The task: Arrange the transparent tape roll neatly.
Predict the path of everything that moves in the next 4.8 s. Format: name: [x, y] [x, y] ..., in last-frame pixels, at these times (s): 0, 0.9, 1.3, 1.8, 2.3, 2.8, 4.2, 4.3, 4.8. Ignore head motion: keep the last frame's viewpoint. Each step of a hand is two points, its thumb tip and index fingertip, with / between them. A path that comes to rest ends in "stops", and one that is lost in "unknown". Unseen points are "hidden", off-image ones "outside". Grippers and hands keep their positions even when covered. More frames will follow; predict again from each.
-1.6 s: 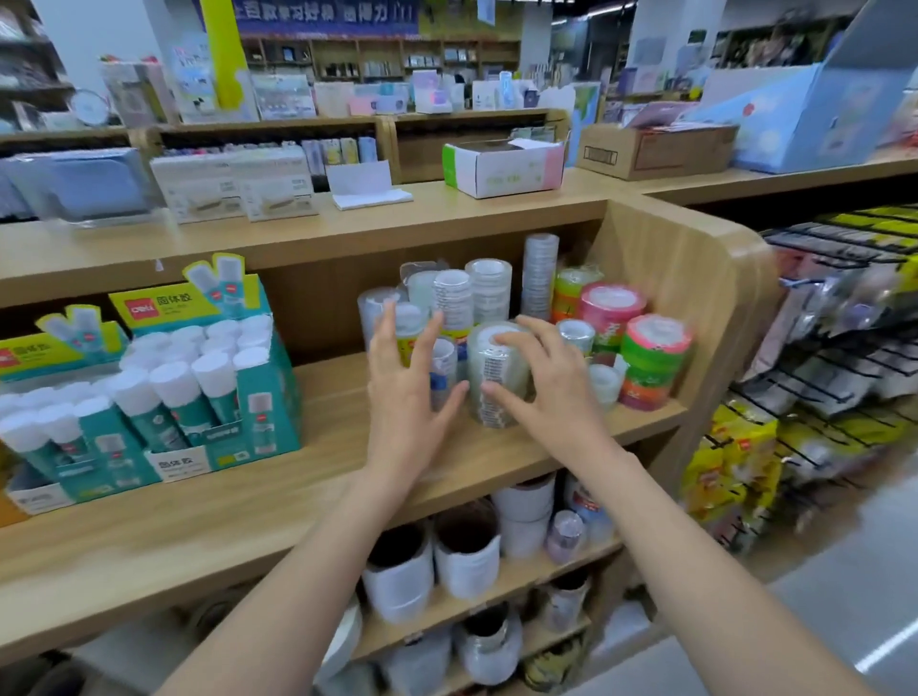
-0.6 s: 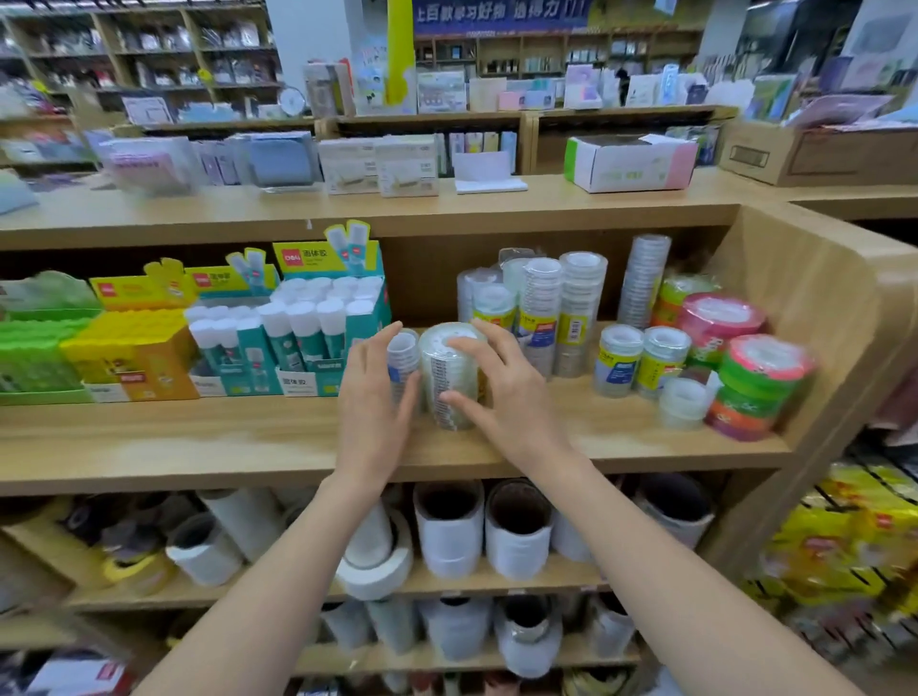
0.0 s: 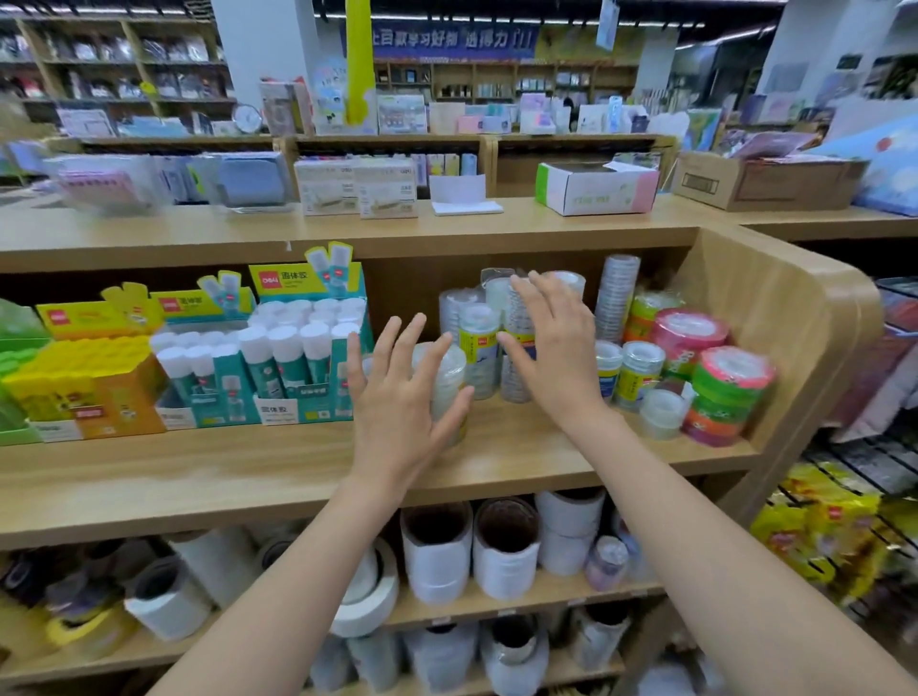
short tape stack with blue and yellow label: [605, 370] [605, 370] [605, 370] [605, 370] [597, 373] [581, 394] [538, 423] [517, 428] [503, 428]
short tape stack with yellow label: [638, 373] [638, 373] [637, 373] [636, 372] [635, 372] [636, 372] [657, 383] [657, 383] [629, 390]
small clear tape roll pack: [663, 412] [663, 412] hidden hidden hidden hidden [592, 436] [560, 438] [538, 425]
tall tape stack with blue and yellow label: [518, 342] [501, 361] [511, 352] stops
left hand: [462, 381]/[444, 337] [491, 376]/[472, 323] [544, 399]/[545, 332] [614, 397]/[618, 343] [597, 399]/[610, 356] [583, 405]/[587, 378] [529, 440]/[502, 387] [509, 444]/[483, 394] [567, 440]/[557, 387]
right hand: [505, 330]/[520, 280] [515, 345]/[525, 294] [597, 386]/[607, 336] [633, 394]/[634, 340] [635, 415]/[626, 358] [636, 415]/[620, 361] [579, 460]/[582, 408] [554, 464]/[553, 424] [612, 387]/[615, 346]

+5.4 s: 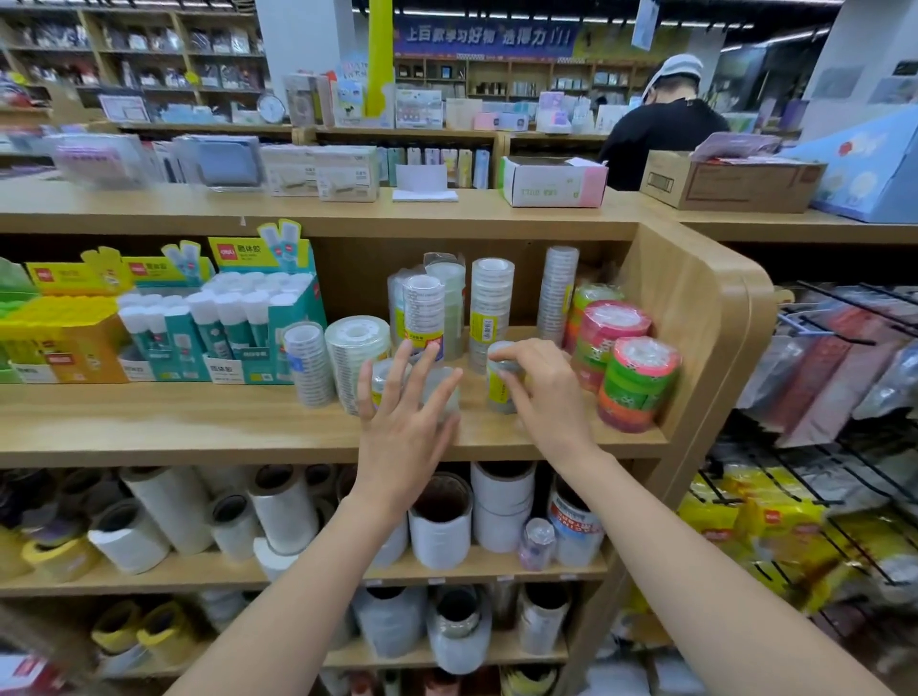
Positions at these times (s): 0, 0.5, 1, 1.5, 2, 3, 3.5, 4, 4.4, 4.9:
tall tape stack with blue and yellow label: [425, 321] [425, 321] [425, 321] [424, 310] [423, 316] [527, 319] [572, 337] [539, 336] [530, 334] [511, 331]
tall tape stack with yellow label: [489, 311] [489, 311] [488, 301] [548, 303] [547, 297] [592, 261] [592, 261] [592, 261] [592, 261] [568, 274]
left hand: [446, 410]/[447, 367] [453, 364]/[432, 309] [444, 333]/[432, 281] [438, 321]/[433, 283] [436, 324]/[399, 273] [513, 381]/[501, 333] [509, 395]/[502, 353] [486, 389]/[477, 364] [521, 353]/[495, 295] [527, 337]/[494, 318]
right hand: [506, 374]/[495, 355] [503, 335]/[497, 312] [487, 300]/[492, 266] [546, 295]/[553, 267] [533, 286]/[554, 250] [527, 310]/[533, 290] [574, 304]/[585, 284] [535, 320]/[554, 289] [546, 295]/[543, 278] [559, 294]/[562, 270]

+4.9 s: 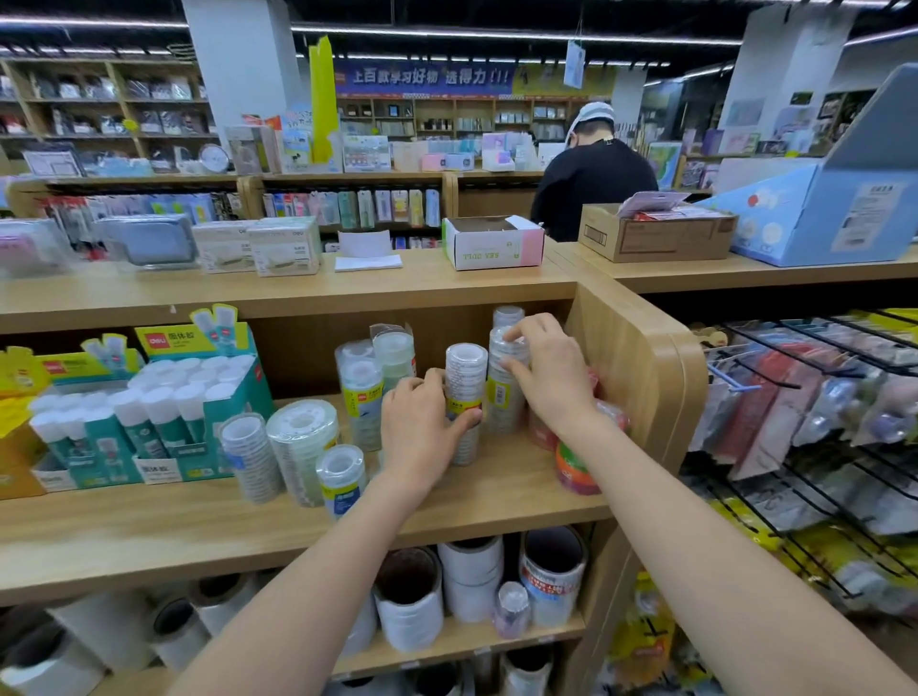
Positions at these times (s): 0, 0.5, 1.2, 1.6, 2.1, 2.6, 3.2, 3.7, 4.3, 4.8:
tall tape stack with blue and yellow label: [465, 400] [449, 386] [445, 377] [449, 373] [511, 373] [520, 370] [523, 335] stops
tall tape stack with yellow label: [505, 379] [475, 406] [460, 413] [479, 411] [482, 411] [489, 404] [509, 396] stops
left hand: [480, 407]/[446, 388] [465, 400]/[422, 360] [471, 421]/[457, 357] [481, 400]/[431, 345] [503, 417]/[453, 355] [507, 411]/[465, 380] [492, 430]/[457, 392] [456, 441]/[436, 395] [366, 478]/[339, 424] [361, 400]/[352, 353]
right hand: [508, 359]/[510, 336] [490, 394]/[494, 369] [491, 351]/[456, 340] [451, 356]/[441, 345] [486, 335]/[505, 327] [515, 360]/[522, 323] [509, 392]/[512, 358] [506, 390]/[520, 336] [397, 449]/[403, 418] [391, 374]/[385, 333]

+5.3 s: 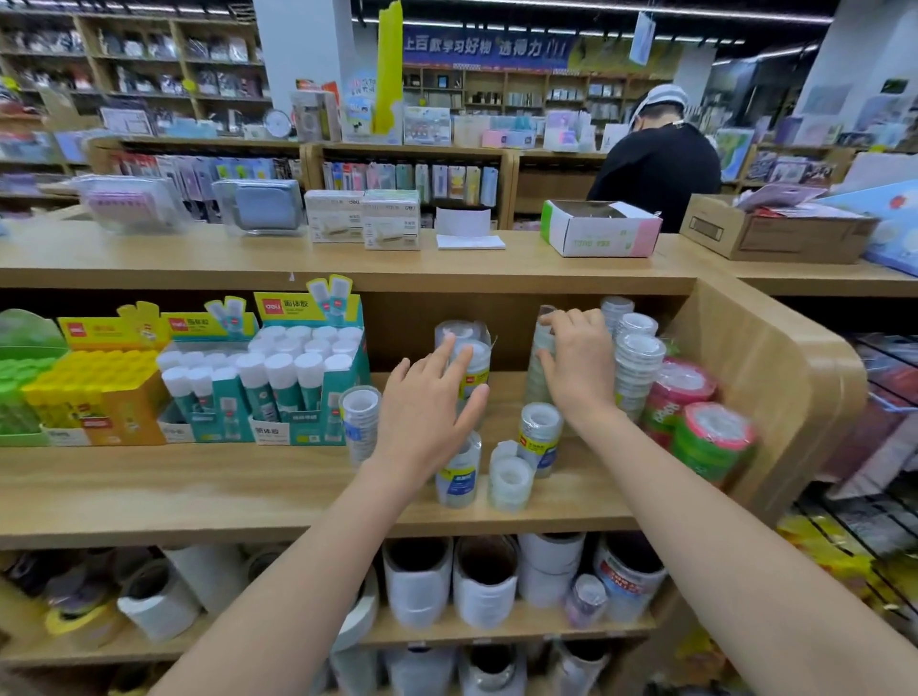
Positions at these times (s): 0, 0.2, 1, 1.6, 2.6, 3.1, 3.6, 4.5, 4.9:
greenish tape stack in open wrapper: [545, 356] [545, 355] [557, 345] [561, 344] [584, 345] stops
medium tape stack with yellow label: [475, 373] [475, 373] [475, 373] [475, 373] [475, 373] [475, 373] [469, 383] [534, 374] [560, 373]
left hand: [485, 382]/[465, 344] [484, 382]/[465, 343] [585, 370]/[572, 319] [591, 375]/[583, 322] [555, 370]/[552, 338] [466, 406]/[445, 360] [461, 398]/[431, 364] [539, 373]/[522, 314] [564, 372]/[562, 339]
right hand: [543, 352]/[545, 324] [551, 352]/[544, 325] [599, 363]/[611, 310] [605, 365]/[608, 318] [603, 353]/[612, 308] [542, 431]/[522, 406] [464, 385]/[462, 346] [568, 337]/[569, 313] [606, 368]/[611, 317]

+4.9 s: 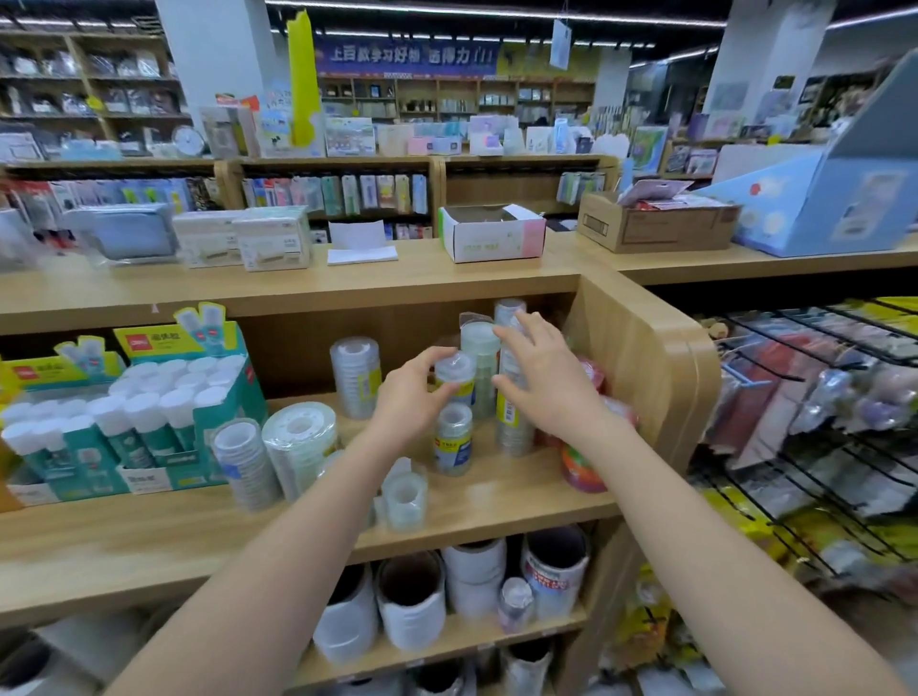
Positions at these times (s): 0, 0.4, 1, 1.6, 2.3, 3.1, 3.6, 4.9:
medium tape stack with yellow label: [455, 382] [476, 389] stops
bluish clear tape stack: [357, 376] [357, 376] [357, 376] [357, 376] [362, 380] [401, 387] [418, 384] [402, 387]
left hand: [458, 380]/[456, 347] [477, 387]/[470, 351] [433, 378]/[433, 348] [326, 421]/[310, 383] [308, 417]/[301, 399] [309, 455]/[300, 408] [314, 456]/[300, 408] [296, 438]/[299, 401]
right hand: [495, 372]/[497, 320] [514, 399]/[494, 323] [475, 372]/[477, 314] [366, 391]/[365, 348] [353, 369]/[355, 346] [393, 396]/[396, 348] [413, 387]/[420, 355] [392, 375]/[395, 350]

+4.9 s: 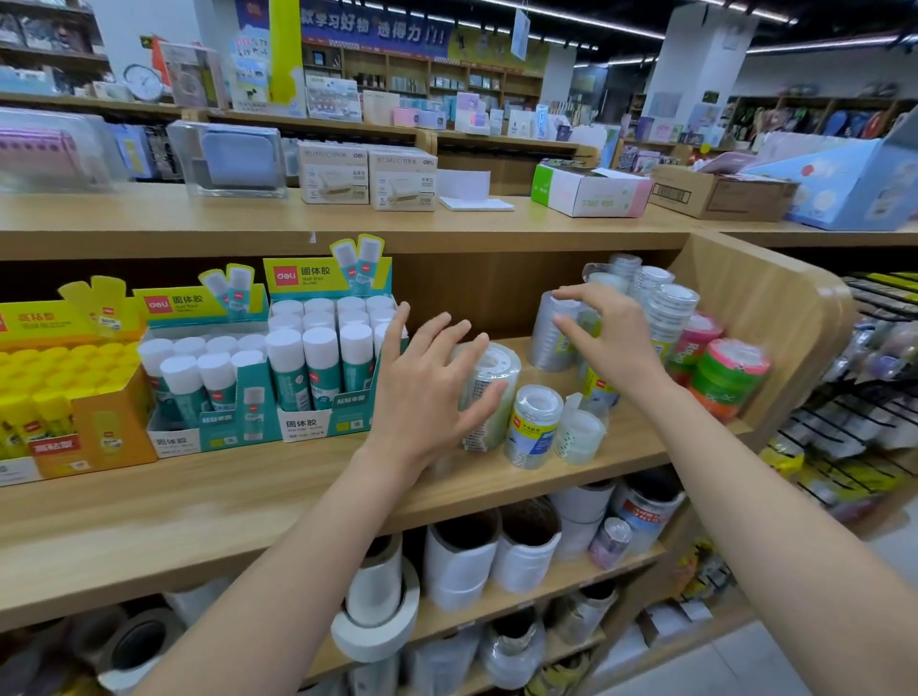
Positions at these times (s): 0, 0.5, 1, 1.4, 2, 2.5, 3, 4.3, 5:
wide clear tape stack: [491, 393] [491, 393] [491, 393] [491, 393] [486, 394] [549, 363] [638, 367] [651, 373] [651, 373]
narrow ribbed tape stack with blue label: [415, 397] [415, 397] [415, 397] [415, 397] [415, 397] [415, 397] [415, 397] [418, 390] [494, 378]
short tape stack with yellow label: [600, 387] [603, 378] [578, 366] stops
left hand: [499, 371]/[476, 339] [527, 410]/[513, 359] [541, 438]/[537, 382] [544, 435]/[536, 377] [482, 408]/[446, 353] [518, 410]/[498, 354] [595, 440]/[584, 388] [463, 425]/[442, 380] [507, 406]/[485, 335]
right hand: [555, 316]/[554, 293] [592, 393]/[586, 352] [581, 381]/[577, 350] [584, 353]/[583, 327] [492, 382]/[484, 362] [543, 350]/[554, 337] [639, 347]/[650, 336] [541, 433]/[534, 376] [575, 360]/[572, 322]

